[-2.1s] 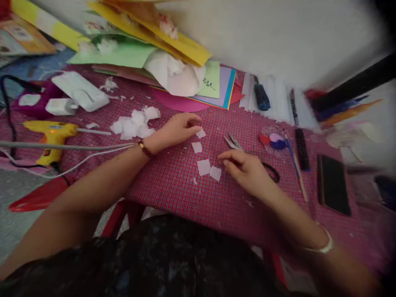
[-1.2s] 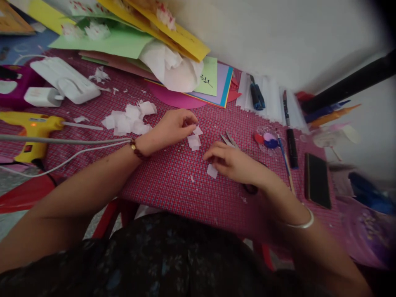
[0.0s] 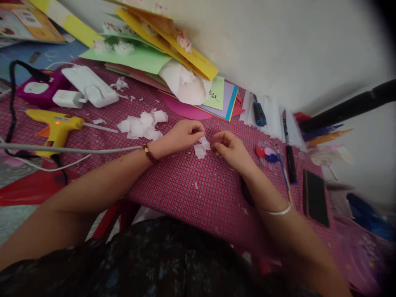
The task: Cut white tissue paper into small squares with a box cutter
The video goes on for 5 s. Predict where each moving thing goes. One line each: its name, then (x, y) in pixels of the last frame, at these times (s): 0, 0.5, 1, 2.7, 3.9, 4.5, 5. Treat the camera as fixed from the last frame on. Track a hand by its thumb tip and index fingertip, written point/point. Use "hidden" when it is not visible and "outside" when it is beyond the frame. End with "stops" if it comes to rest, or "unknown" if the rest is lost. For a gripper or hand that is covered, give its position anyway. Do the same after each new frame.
pile of white tissue squares: (142, 125) (142, 125) (142, 125) hidden (177, 139) stops
left hand: (201, 135)/(202, 139) (208, 148)/(201, 147) (207, 164)/(204, 165) unknown
right hand: (214, 144)/(213, 139) (225, 181)/(220, 183) (230, 183)/(226, 184) (231, 182)/(224, 183) (230, 183)/(223, 183) (224, 191)/(218, 192) (227, 195)/(221, 196)

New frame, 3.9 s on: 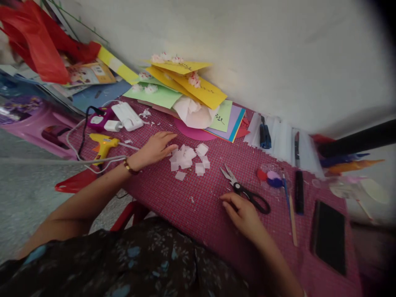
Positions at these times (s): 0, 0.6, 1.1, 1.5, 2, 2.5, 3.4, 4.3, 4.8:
left hand: (178, 147)/(179, 137) (163, 142)/(166, 136) (168, 146)/(170, 148) (167, 155)/(170, 154) (172, 148)/(175, 140) (166, 159)/(168, 161) (154, 129)/(157, 130) (160, 142)/(162, 144) (157, 136)/(158, 138)
right hand: (225, 202)/(219, 202) (219, 209)/(214, 209) (221, 213)/(216, 214) (222, 214)/(217, 215) (223, 214)/(218, 214) (223, 214)/(219, 215) (226, 215)/(220, 217) unknown

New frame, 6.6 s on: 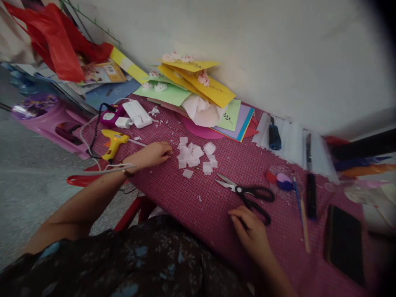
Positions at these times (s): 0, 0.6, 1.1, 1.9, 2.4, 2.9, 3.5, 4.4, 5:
left hand: (168, 156)/(167, 159) (167, 155)/(165, 157) (177, 136)/(181, 136) (190, 122)/(187, 135) (187, 142)/(181, 141) (194, 135)/(194, 135) (171, 155)/(171, 151) (208, 222)/(206, 223) (206, 224)/(202, 223)
right hand: (233, 216)/(228, 216) (234, 215)/(228, 217) (234, 215)/(228, 216) (233, 214)/(227, 215) (233, 211)/(227, 212) (229, 209)/(224, 208) (222, 253)/(215, 252) (250, 239)/(248, 242) (203, 168)/(200, 167)

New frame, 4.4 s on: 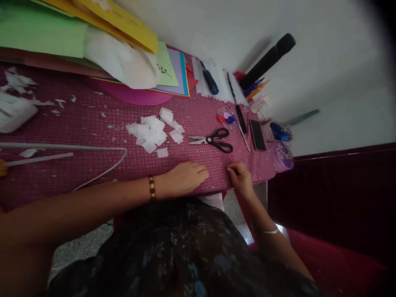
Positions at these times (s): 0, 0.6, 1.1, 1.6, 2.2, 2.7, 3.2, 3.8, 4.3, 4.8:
left hand: (202, 178)/(200, 180) (201, 181)/(197, 183) (194, 165)/(196, 168) (197, 162)/(196, 165) (189, 170)/(189, 175) (171, 166)/(177, 162) (110, 183)/(112, 179) (100, 186)/(103, 167) (109, 188)/(115, 191) (107, 190)/(112, 192)
right hand: (227, 167)/(226, 169) (175, 139)/(172, 140) (163, 112)/(156, 113) (210, 153)/(205, 156) (210, 160)/(206, 164) stops

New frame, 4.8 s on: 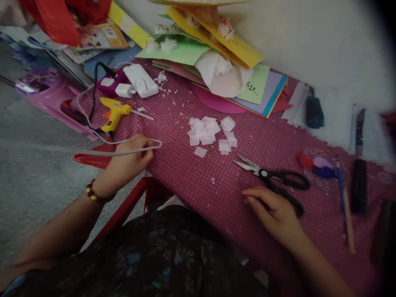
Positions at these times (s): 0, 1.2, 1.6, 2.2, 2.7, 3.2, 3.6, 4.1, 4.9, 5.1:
small white tissue square: (200, 152) (200, 152) (200, 152) (200, 152) (200, 152) (200, 152) (200, 152) (200, 152) (260, 164) (277, 171)
left hand: (149, 150)/(151, 154) (194, 101)/(192, 107) (287, 175)/(268, 185) (272, 189)/(243, 184) (272, 193)/(244, 186) (230, 128)/(218, 133) (222, 148)/(227, 147) unknown
right hand: (249, 198)/(240, 196) (248, 195)/(238, 195) (280, 179)/(271, 182) (271, 186)/(260, 195) (255, 184)/(254, 196) (270, 176)/(261, 176) (274, 173)/(264, 173) (271, 172)/(264, 172) (272, 174)/(267, 168) (274, 174)/(270, 176)

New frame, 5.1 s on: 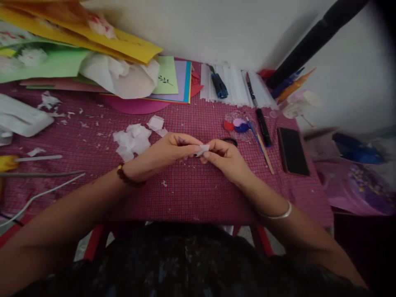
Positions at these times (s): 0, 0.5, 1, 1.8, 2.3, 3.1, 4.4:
black-handled scissors: (229, 142) (229, 142) (208, 153) (207, 153) (233, 126) (182, 86) (182, 86)
small white tissue square: (202, 149) (196, 152) (159, 117) (149, 113) (156, 117) (165, 127) hidden
left hand: (200, 150)/(205, 151) (199, 154)/(190, 158) (161, 115)/(159, 117) (151, 113)/(148, 111) (160, 118)/(156, 118) (175, 129)/(168, 119) (113, 65)/(116, 70)
right hand: (200, 153)/(203, 155) (195, 157)/(202, 160) (211, 160)/(206, 147) (224, 161)/(211, 149) (225, 126)/(223, 113) (171, 102)/(170, 110) (193, 153)/(191, 158)

